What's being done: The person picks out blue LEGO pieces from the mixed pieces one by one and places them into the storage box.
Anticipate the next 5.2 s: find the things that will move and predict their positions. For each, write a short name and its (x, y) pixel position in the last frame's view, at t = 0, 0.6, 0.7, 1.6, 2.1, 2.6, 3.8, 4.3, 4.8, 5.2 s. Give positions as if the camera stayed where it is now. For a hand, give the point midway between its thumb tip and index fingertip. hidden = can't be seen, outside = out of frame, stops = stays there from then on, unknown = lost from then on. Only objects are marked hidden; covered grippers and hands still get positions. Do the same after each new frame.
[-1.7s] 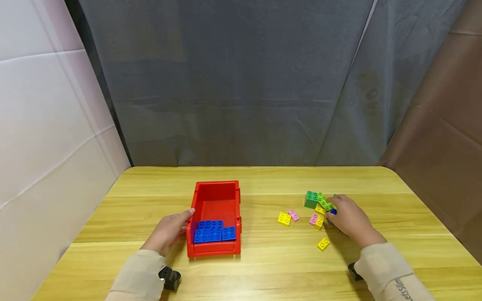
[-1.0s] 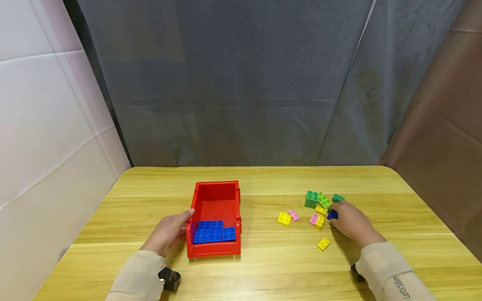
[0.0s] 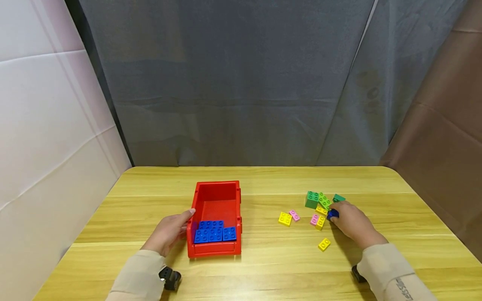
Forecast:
small blue LEGO brick: (333, 215) (329, 212) (328, 211) (301, 212) (276, 212) (254, 210) (225, 210) (225, 212) (224, 218) (225, 223)
right hand: (319, 213) (314, 210) (312, 209) (286, 211) (261, 212) (239, 210) (211, 210) (212, 212) (212, 219) (214, 221)

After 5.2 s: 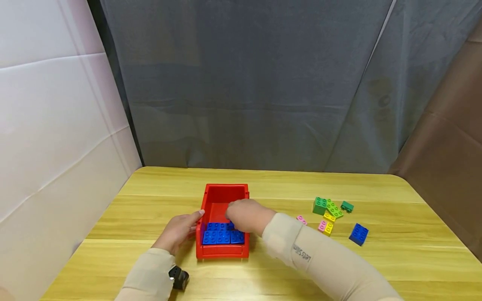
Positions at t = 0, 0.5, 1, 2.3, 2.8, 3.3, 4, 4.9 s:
right hand: (222, 223) (223, 223) (222, 225) (218, 224) (217, 214) (235, 212) (266, 211) (315, 213)

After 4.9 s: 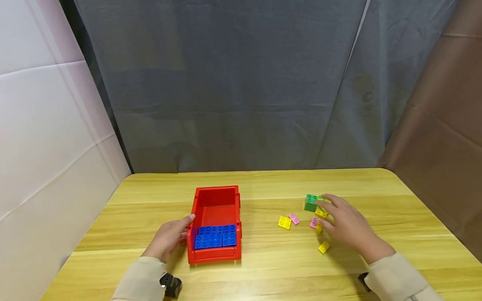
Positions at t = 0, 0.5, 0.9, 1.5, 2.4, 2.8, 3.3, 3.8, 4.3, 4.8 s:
larger blue LEGO brick: (348, 229) (348, 229) (348, 229) (349, 232) (349, 231) (349, 231) (349, 230) (333, 219) (307, 214) (262, 214)
right hand: (306, 210) (320, 214) (327, 223) (333, 230) (334, 230) (335, 231) (334, 229) (318, 218) (292, 213) (248, 214)

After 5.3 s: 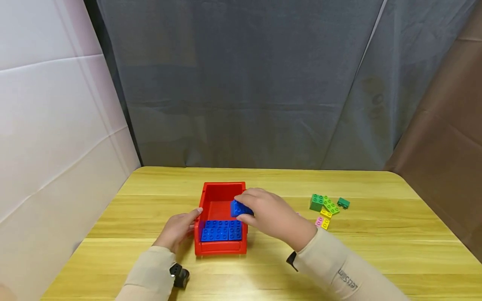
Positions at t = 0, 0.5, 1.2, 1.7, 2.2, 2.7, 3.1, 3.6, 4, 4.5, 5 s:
larger blue LEGO brick: (242, 209) (228, 206) (218, 207) (213, 209) (210, 213) (209, 217) (209, 218) (210, 221) hidden hidden hidden
right hand: (227, 209) (214, 206) (206, 208) (203, 211) (202, 212) (201, 214) (200, 215) (200, 215) stops

